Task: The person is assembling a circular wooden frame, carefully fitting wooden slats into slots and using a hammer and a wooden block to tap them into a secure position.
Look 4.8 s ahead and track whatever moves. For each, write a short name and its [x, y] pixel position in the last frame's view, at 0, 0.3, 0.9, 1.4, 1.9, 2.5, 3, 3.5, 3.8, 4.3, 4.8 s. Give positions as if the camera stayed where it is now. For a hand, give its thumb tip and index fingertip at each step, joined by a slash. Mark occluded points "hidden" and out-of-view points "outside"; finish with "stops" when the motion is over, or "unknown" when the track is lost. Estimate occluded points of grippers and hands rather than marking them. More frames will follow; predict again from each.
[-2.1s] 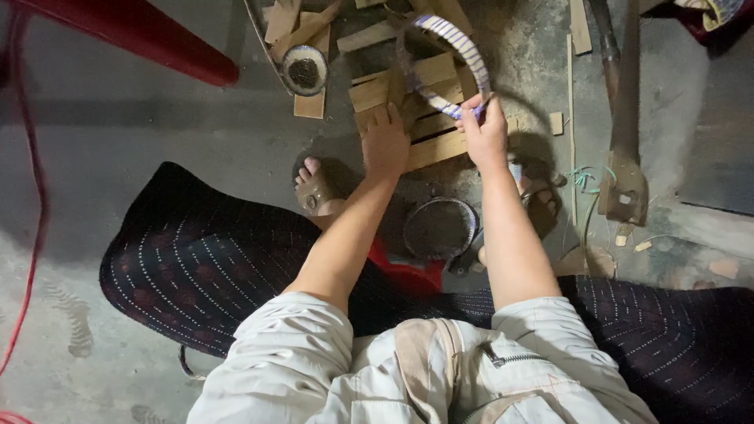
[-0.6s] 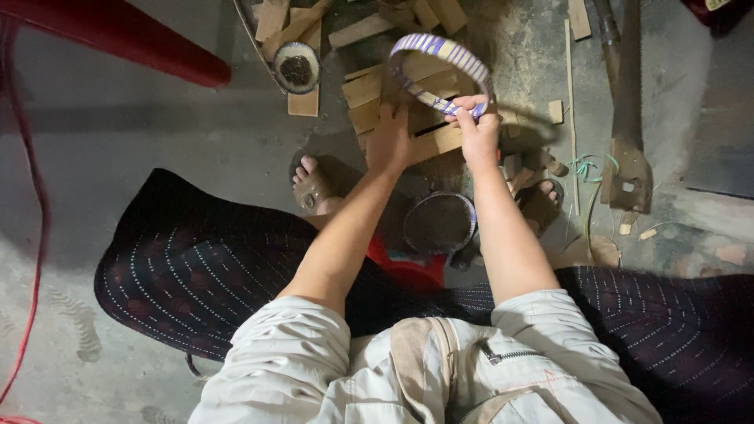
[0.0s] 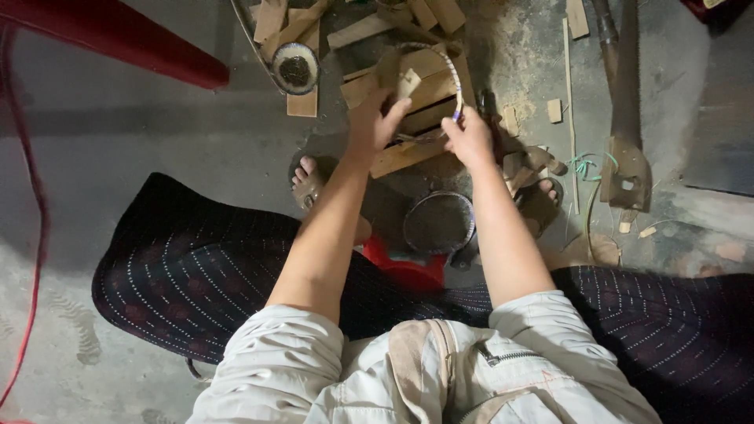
large purple-striped hoop: [424, 92] [414, 94] [414, 93] [409, 92] [416, 93] [428, 73] [449, 54] [444, 74] [445, 76] [442, 81] [436, 84]
wooden slat with nail holes: [395, 106] [419, 103] [429, 105] [428, 102] [379, 123] [382, 131] [387, 115] [381, 91] [368, 90] [361, 110] [361, 110]
flat wooden slat: hidden hidden hidden hidden hidden hidden hidden hidden hidden [414, 125] [423, 110]
left hand: [410, 101]/[394, 91] [431, 113]/[413, 99] [450, 95]/[443, 100] [448, 91]/[445, 94] [394, 81]/[373, 88] [399, 102]/[383, 96] [406, 113]/[393, 107] [413, 94]/[411, 90] [423, 131]/[408, 109] [419, 144]/[397, 135] [427, 122]/[428, 97]
right hand: [445, 120]/[451, 116] [444, 92]/[445, 77] [461, 76]/[459, 78] [461, 74]/[458, 81] [467, 52]/[465, 56] [464, 97]/[472, 89] [481, 93]/[480, 90] [478, 102]/[481, 98] [480, 102]/[484, 98] [476, 114]/[481, 111] [471, 111]/[478, 108]

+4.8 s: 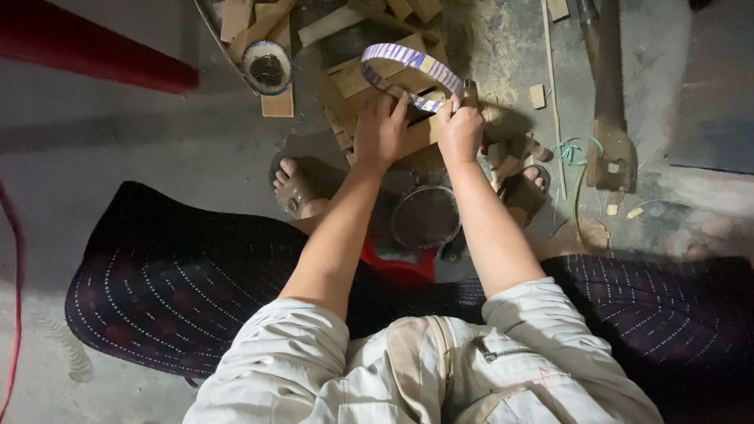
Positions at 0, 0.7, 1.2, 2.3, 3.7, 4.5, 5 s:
large purple-striped hoop: [412, 78] [438, 64] [418, 83] [421, 77] [420, 86] [415, 91] [408, 89]
flat wooden slat: [399, 106] [405, 132] [411, 147] [411, 147] [410, 147] [412, 151] [414, 158]
left hand: [405, 118]/[404, 92] [407, 123]/[392, 108] [397, 105]/[398, 112] [395, 104]/[392, 111] [397, 107]/[388, 116] [410, 108]/[406, 98] [416, 106]/[412, 95]
right hand: [450, 103]/[458, 100] [459, 103]/[462, 102] [462, 85]/[463, 82] [426, 100]/[434, 101] [427, 102]/[428, 94] [416, 84]/[418, 93] [416, 104]/[421, 113]

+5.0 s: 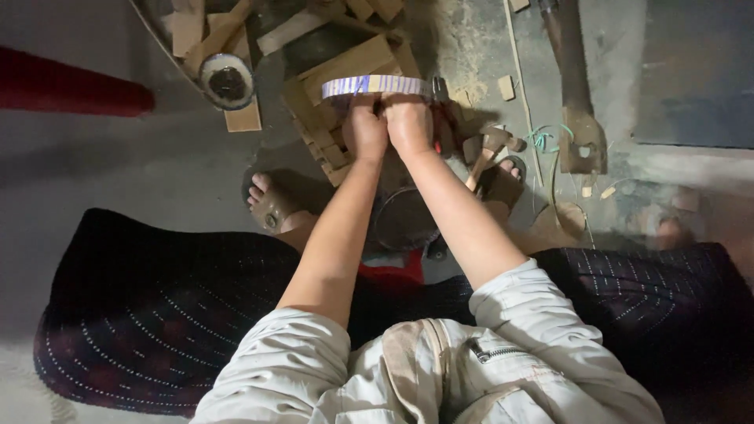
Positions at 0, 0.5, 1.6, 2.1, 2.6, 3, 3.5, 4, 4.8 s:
large purple-striped hoop: [377, 91] [383, 80] [373, 84] [368, 83] [373, 87] [369, 86] [364, 94] [354, 105] [332, 110]
flat wooden slat: [390, 159] [391, 147] [385, 144] [381, 145] [385, 147] [382, 146] [377, 155] [378, 157] [370, 158]
claw hammer: [475, 174] [475, 174] [429, 164] [411, 150] [409, 150] [412, 153] [403, 164] [464, 167] [446, 184]
left hand: [387, 107]/[382, 96] [384, 101]/[384, 107] [389, 95]/[386, 102] [382, 107]/[378, 102] [384, 98]/[381, 111] [381, 101]/[378, 112] [376, 108]/[376, 114] [374, 132]/[372, 123] [562, 220]/[561, 188]
right hand: [387, 104]/[393, 113] [444, 109]/[443, 103] [418, 162]/[432, 165] [403, 143]/[417, 139] [402, 143]/[415, 141] [405, 142]/[419, 143] [407, 147]/[422, 145] [471, 140]/[478, 131] [585, 11]/[576, 8]

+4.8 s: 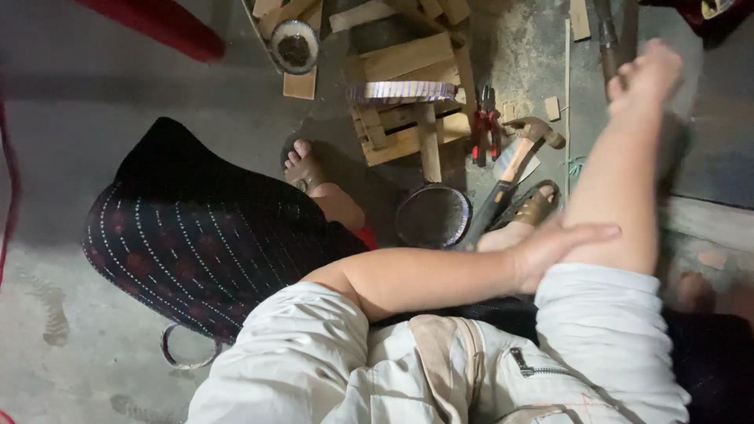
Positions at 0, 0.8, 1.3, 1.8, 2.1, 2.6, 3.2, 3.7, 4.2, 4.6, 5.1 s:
large purple-striped hoop: [405, 92] [405, 92] [405, 92] [435, 38] [402, 50] [397, 78] [387, 80] [384, 78] [384, 78] [362, 64] [398, 68]
small purple-striped hoop: [432, 218] [432, 218] [432, 218] [432, 218] [432, 218] [432, 218] [475, 157] [512, 93] [507, 98] [517, 99] [493, 125]
flat wooden slat: [429, 143] [429, 143] [436, 122] [443, 100] [429, 97] [447, 98] [431, 98] [434, 94] [434, 94] [437, 92] [503, 106]
left hand: [614, 232]/[608, 210] [659, 338]/[631, 339] [538, 109]/[548, 103] [390, 84]/[368, 28] [381, 117]/[363, 34] [385, 125]/[367, 96] [364, 100]/[357, 88] [379, 92]/[365, 80] [379, 90]/[366, 82] [335, 64]/[324, 70] [336, 48]/[323, 60]
right hand: [655, 53]/[647, 49] [687, 78]/[692, 63] [430, 162]/[452, 139] [452, 133]/[455, 116] [435, 87]/[450, 89] [477, 162]/[482, 170] [507, 164]/[501, 155] [527, 110]/[531, 110] [515, 113]/[523, 114] [517, 114]/[522, 112] [484, 130]/[476, 153]

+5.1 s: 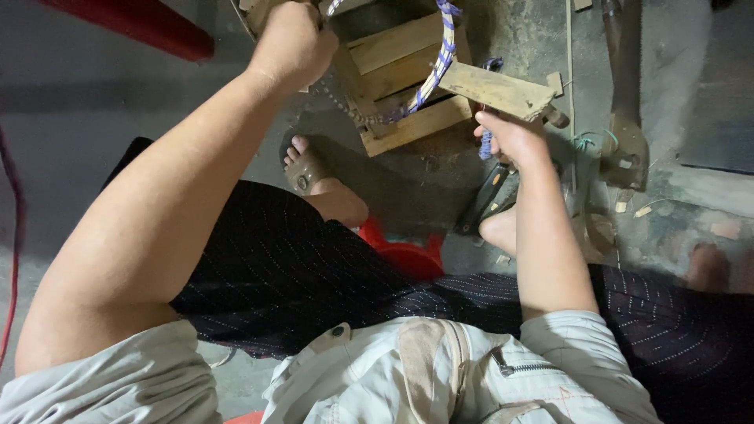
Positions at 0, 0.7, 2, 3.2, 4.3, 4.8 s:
large purple-striped hoop: [384, 57] [391, 57] [404, 63] [398, 73] [390, 22] outside
small purple-striped hoop: [489, 108] [450, 111] [451, 112] [449, 100] [473, 123] [450, 107]
flat wooden slat: [495, 91] [487, 114] [470, 144] [441, 126] [448, 110] [422, 119]
claw hammer: [500, 174] [500, 174] [500, 174] [500, 174] [500, 174] [511, 156]
left hand: [320, 39]/[306, 54] [322, 41]/[320, 59] [341, 55]/[332, 51] [411, 113]/[389, 111] [441, 47]/[462, 47] [409, 34]/[432, 46]
right hand: [481, 114]/[474, 138] [506, 83]/[458, 99] [459, 113]/[453, 112] [433, 126]/[446, 72] [475, 83]/[478, 58] [505, 169]/[501, 166]

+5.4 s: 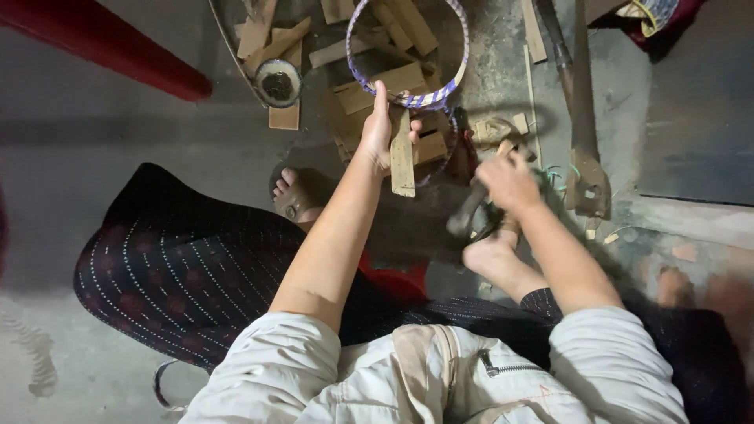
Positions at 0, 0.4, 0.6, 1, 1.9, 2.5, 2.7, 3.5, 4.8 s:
large purple-striped hoop: [408, 47] [425, 47] [453, 53] [480, 65] [494, 66] [482, 67] [476, 87] [463, 93] [423, 94]
small purple-striped hoop: [418, 144] [426, 146] [428, 145] [442, 148] [441, 147] [431, 146] [431, 145] [416, 153] [408, 152]
flat wooden slat: [402, 151] [410, 151] [422, 156] [440, 168] [446, 175] [447, 165] [438, 171] [400, 121] [403, 141]
claw hammer: [491, 177] [578, 117] [553, 109] [540, 98] [554, 98] [565, 97] [550, 111] [545, 123] [486, 142]
left hand: [379, 85]/[409, 100] [377, 77]/[416, 98] [396, 81]/[432, 88] [425, 98]/[451, 94] [443, 103]/[460, 91] [437, 103]/[475, 139] [431, 116]/[471, 152] [420, 103]/[424, 106] [397, 103]/[396, 122]
right hand: [488, 180]/[483, 171] [630, 63]/[609, 79] [598, 43]/[575, 73] [584, 34]/[562, 55] [599, 31]/[589, 39] [628, 51]/[580, 78] [732, 21]/[684, 68] [696, 82]/[662, 111] [515, 137]/[522, 138]

